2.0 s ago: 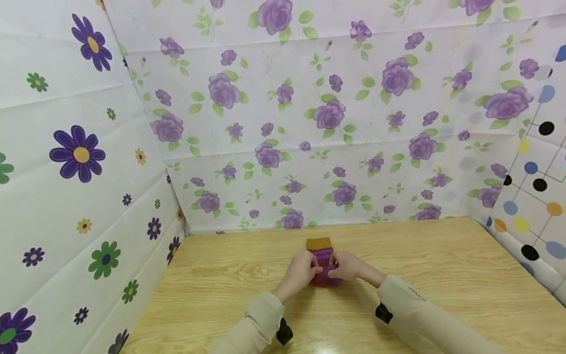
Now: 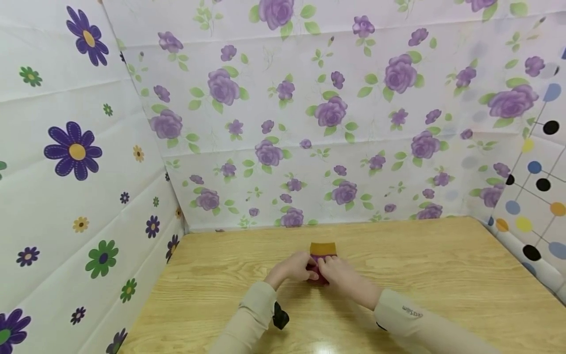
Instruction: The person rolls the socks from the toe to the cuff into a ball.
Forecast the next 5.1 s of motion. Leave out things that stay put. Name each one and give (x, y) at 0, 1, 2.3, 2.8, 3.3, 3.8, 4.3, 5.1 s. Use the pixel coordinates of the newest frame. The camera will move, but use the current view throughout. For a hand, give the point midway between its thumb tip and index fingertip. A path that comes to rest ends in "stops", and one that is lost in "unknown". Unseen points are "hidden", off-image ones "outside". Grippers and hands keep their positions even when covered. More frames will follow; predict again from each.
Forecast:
left hand: (311, 273) (314, 274) (316, 263) (318, 273) (318, 270) (315, 266) (316, 263) (320, 263)
right hand: (320, 273) (322, 275) (320, 268) (316, 266) (318, 265) (319, 262) (321, 265) (324, 266)

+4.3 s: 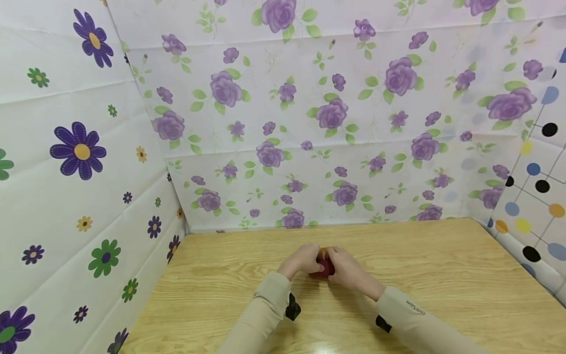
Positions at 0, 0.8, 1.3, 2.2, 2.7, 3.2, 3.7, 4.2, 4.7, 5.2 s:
purple and magenta socks with mustard cuffs: (325, 264) (324, 268) (326, 268) (329, 262) (327, 260) (322, 257) (323, 258) (327, 263) (331, 251) (329, 247)
left hand: (317, 264) (321, 264) (320, 256) (321, 258) (321, 257) (319, 253) (321, 253) (321, 249) (324, 242) (323, 239)
right hand: (322, 266) (324, 266) (324, 260) (323, 256) (325, 249) (320, 256) (323, 261) (325, 263) (324, 249) (323, 242)

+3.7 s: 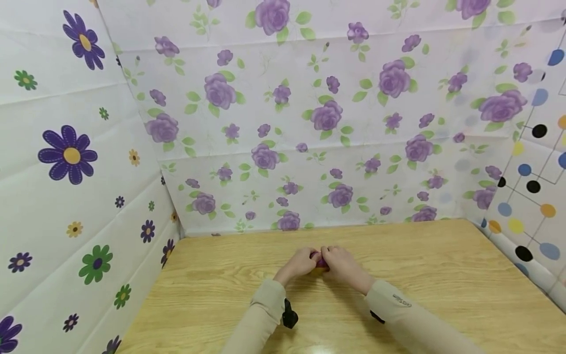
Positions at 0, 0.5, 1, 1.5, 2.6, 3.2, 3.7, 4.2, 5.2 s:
purple and magenta socks with mustard cuffs: (319, 261) (323, 265) (327, 253) (324, 249) (327, 252) (323, 251) (325, 256) (331, 273) (334, 270)
left hand: (317, 255) (317, 251) (320, 244) (319, 241) (324, 244) (322, 242) (318, 250) (330, 269) (330, 264)
right hand: (319, 263) (322, 266) (320, 251) (319, 244) (327, 244) (328, 245) (334, 239) (328, 247) (329, 254)

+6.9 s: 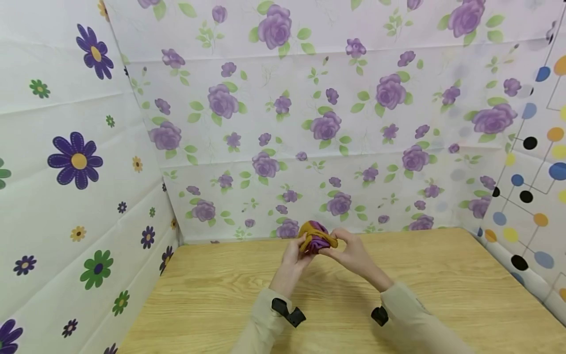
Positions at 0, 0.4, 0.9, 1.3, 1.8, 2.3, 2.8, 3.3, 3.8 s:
purple and magenta socks with mustard cuffs: (317, 238) (318, 237) (319, 236) (318, 240) (315, 241) (315, 245) (320, 252) stops
left hand: (303, 231) (307, 230) (309, 229) (310, 238) (309, 238) (312, 241) (318, 248) stops
right hand: (322, 247) (325, 238) (324, 233) (331, 240) (328, 248) (323, 246) (325, 247) (326, 260) (326, 252)

